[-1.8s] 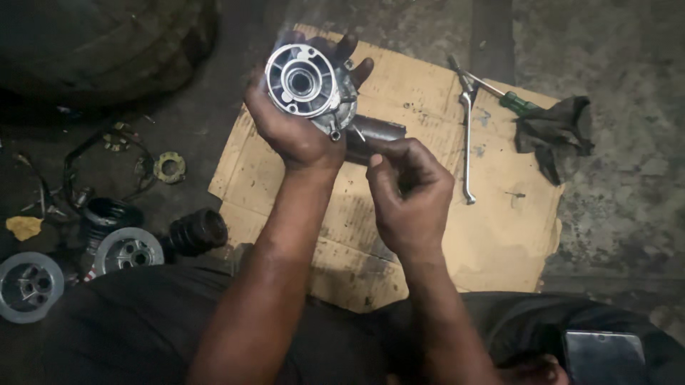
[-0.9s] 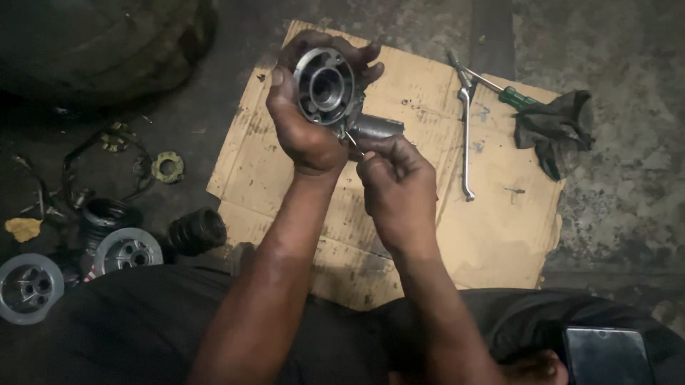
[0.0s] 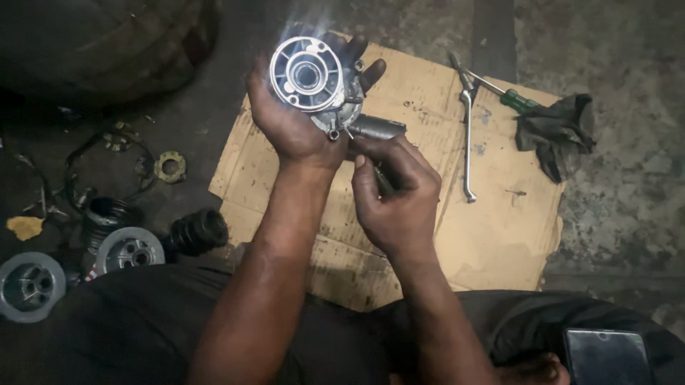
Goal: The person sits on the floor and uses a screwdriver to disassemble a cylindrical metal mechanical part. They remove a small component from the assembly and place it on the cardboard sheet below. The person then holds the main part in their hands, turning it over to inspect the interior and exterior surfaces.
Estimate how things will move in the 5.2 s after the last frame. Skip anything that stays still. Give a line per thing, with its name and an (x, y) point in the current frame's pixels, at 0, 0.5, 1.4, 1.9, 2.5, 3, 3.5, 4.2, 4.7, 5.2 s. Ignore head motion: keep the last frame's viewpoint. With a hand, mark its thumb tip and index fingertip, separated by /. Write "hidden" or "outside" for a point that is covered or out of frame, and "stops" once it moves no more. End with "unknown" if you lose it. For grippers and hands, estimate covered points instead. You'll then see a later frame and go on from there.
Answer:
round silver metal housing: (315, 83) (327, 86) (328, 90) (346, 93) (328, 88) (348, 97) (319, 90) (344, 89) (321, 85) (356, 98)
small green-handled screwdriver: (356, 144) (360, 149) (357, 150) (365, 137) (355, 142) (368, 144) (352, 142) (359, 145) (405, 136) (373, 148)
left hand: (254, 58)/(308, 25) (264, 67)/(318, 42) (277, 65)/(325, 39) (297, 71)/(346, 46) (271, 71)/(326, 46) (302, 72)/(353, 57) (266, 70)/(311, 37) (295, 61)/(350, 44) (266, 58)/(322, 36) (324, 52)/(371, 60)
right hand: (361, 159)/(356, 143) (362, 163)/(361, 148) (356, 156)/(354, 144) (366, 144)/(366, 136) (360, 152)/(356, 143) (375, 147)/(372, 143) (361, 157)/(358, 146) (365, 152)/(364, 144) (386, 138)/(403, 105) (364, 154)/(363, 137)

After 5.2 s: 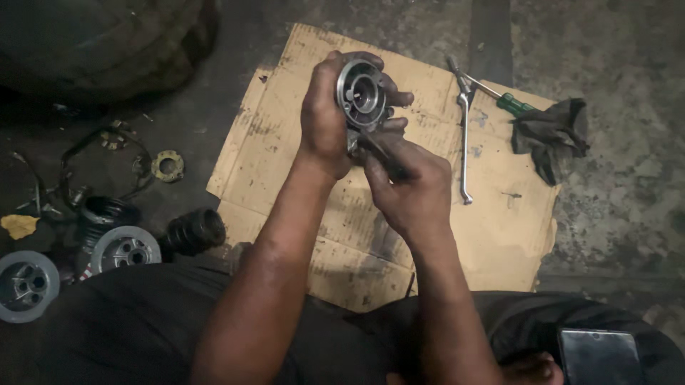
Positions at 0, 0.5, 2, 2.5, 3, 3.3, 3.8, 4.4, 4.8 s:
round silver metal housing: (361, 99) (375, 113) (339, 97) (341, 97) (345, 99) (351, 101) (316, 90) (338, 93) (332, 94)
small green-handled screwdriver: (377, 150) (373, 157) (366, 134) (370, 133) (372, 132) (372, 137) hidden hidden hidden
left hand: (330, 53)/(376, 63) (357, 70)/(395, 86) (296, 71)/(340, 51) (298, 73)/(342, 54) (305, 74)/(348, 56) (315, 72)/(358, 58) (267, 68)/(314, 47) (294, 53)/(348, 48) (288, 51)/(343, 47)
right hand: (367, 155)/(367, 138) (372, 165)/(374, 142) (372, 144)/(369, 130) (370, 143)/(369, 129) (373, 143)/(369, 129) (376, 146)/(371, 137) (386, 146)/(379, 126) (376, 147)/(374, 132) (392, 136)/(398, 115)

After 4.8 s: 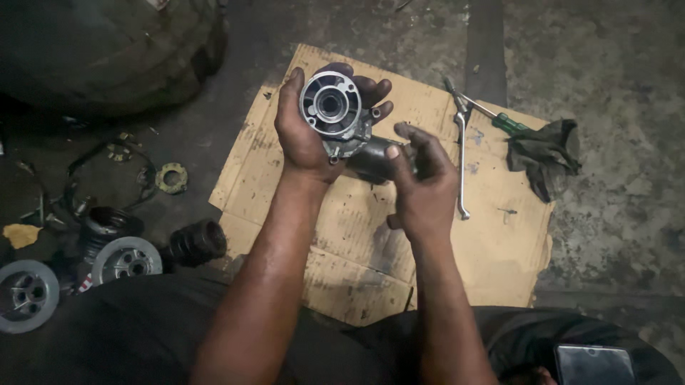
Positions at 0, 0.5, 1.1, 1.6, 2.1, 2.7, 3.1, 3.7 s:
round silver metal housing: (335, 112) (347, 118) (347, 120) (359, 128) (356, 128) (350, 121) (311, 114) (367, 123)
small green-handled screwdriver: hidden (400, 146) (416, 152) (410, 152) (412, 149) (444, 142) (444, 142) hidden
dark cloth rag: (544, 155) (544, 155) (544, 155) (544, 155) (544, 155) (544, 155) (558, 150) (446, 141)
large green-handled screwdriver: (495, 119) (495, 119) (495, 119) (495, 119) (495, 119) (495, 119) (497, 114) (532, 106)
left hand: (293, 71)/(346, 69) (312, 76)/(363, 83) (314, 81)/(362, 83) (331, 81)/(381, 96) (330, 82)/(379, 94) (353, 108)/(340, 91) (307, 93)/(298, 83) (361, 105)/(365, 88)
right hand: (392, 152)/(397, 133) (382, 147)/(376, 153) (394, 150)/(393, 142) (388, 153)/(384, 163) (405, 158)/(395, 159) (375, 170)/(378, 152) (520, 139)/(541, 133) (477, 117)/(473, 91)

